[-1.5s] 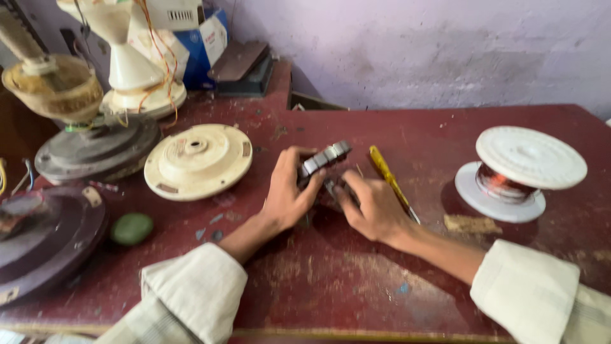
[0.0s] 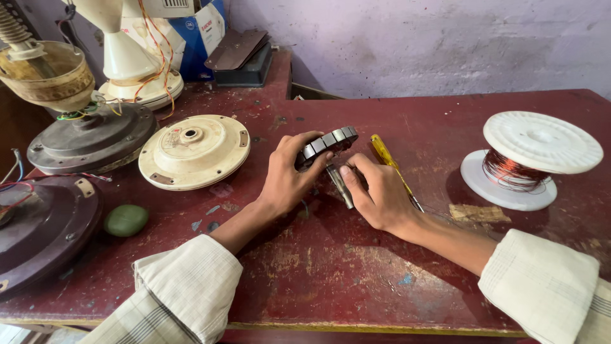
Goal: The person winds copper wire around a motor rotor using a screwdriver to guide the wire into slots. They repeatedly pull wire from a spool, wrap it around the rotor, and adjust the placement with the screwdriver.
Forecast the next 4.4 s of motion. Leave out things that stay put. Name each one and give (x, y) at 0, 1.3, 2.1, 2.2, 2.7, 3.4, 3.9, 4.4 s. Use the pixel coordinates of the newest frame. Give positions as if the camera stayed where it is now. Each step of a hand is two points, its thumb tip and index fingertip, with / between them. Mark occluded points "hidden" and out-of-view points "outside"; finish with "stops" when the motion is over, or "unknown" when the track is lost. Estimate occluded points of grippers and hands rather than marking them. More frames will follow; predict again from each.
copper wire strand: hidden hidden hidden hidden (323, 189) (327, 222) (325, 229) (352, 228)
left hand: (328, 158)/(320, 134) (328, 157)/(325, 132) (328, 157)/(315, 130) (327, 156)/(312, 130) (313, 164)/(312, 134) (325, 158)/(321, 134) (320, 163)/(324, 129) (338, 190)/(351, 161)
right hand: (343, 171)/(345, 178) (363, 161)/(356, 161) (340, 186)/(343, 126) (344, 183)/(342, 141) (334, 221)/(350, 235) (330, 281)/(353, 282) (343, 155)/(332, 176) (348, 178)/(343, 183)

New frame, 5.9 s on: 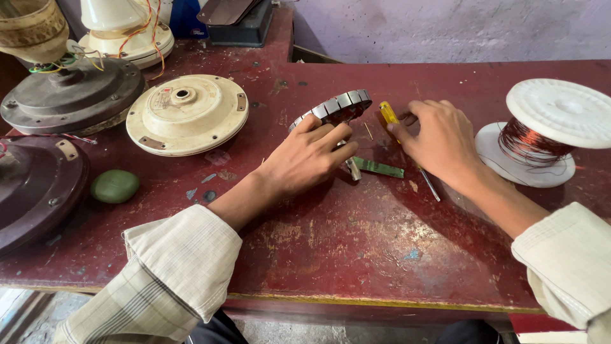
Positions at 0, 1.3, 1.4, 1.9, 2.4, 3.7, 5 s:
flat green blade strip: (378, 168) (378, 168) (378, 168) (377, 158) (373, 110) (352, 104) (369, 89)
left hand: (335, 158)/(354, 142) (331, 128)/(324, 83) (330, 128)/(319, 89) (327, 128)/(320, 105) (330, 123)/(325, 99) (329, 122)/(329, 96) (334, 118)/(336, 96)
right hand: (393, 127)/(406, 122) (376, 150)/(379, 148) (372, 167)/(373, 152) (387, 154)/(387, 158) (388, 110)/(374, 97) (358, 98)/(355, 85) (361, 91)/(357, 81)

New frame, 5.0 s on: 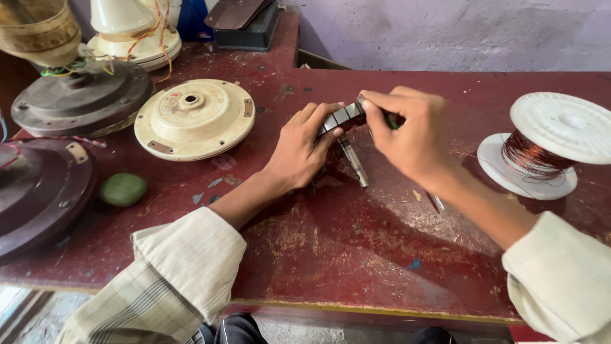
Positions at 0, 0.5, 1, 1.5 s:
flat green blade strip: (384, 115) (378, 104) (373, 104) (379, 112)
left hand: (340, 128)/(343, 106) (353, 136)/(370, 92) (343, 139)/(374, 107) (342, 138)/(375, 103)
right hand: (367, 102)/(364, 92) (370, 105)/(364, 93) (362, 105)/(358, 94) (365, 113)/(362, 106)

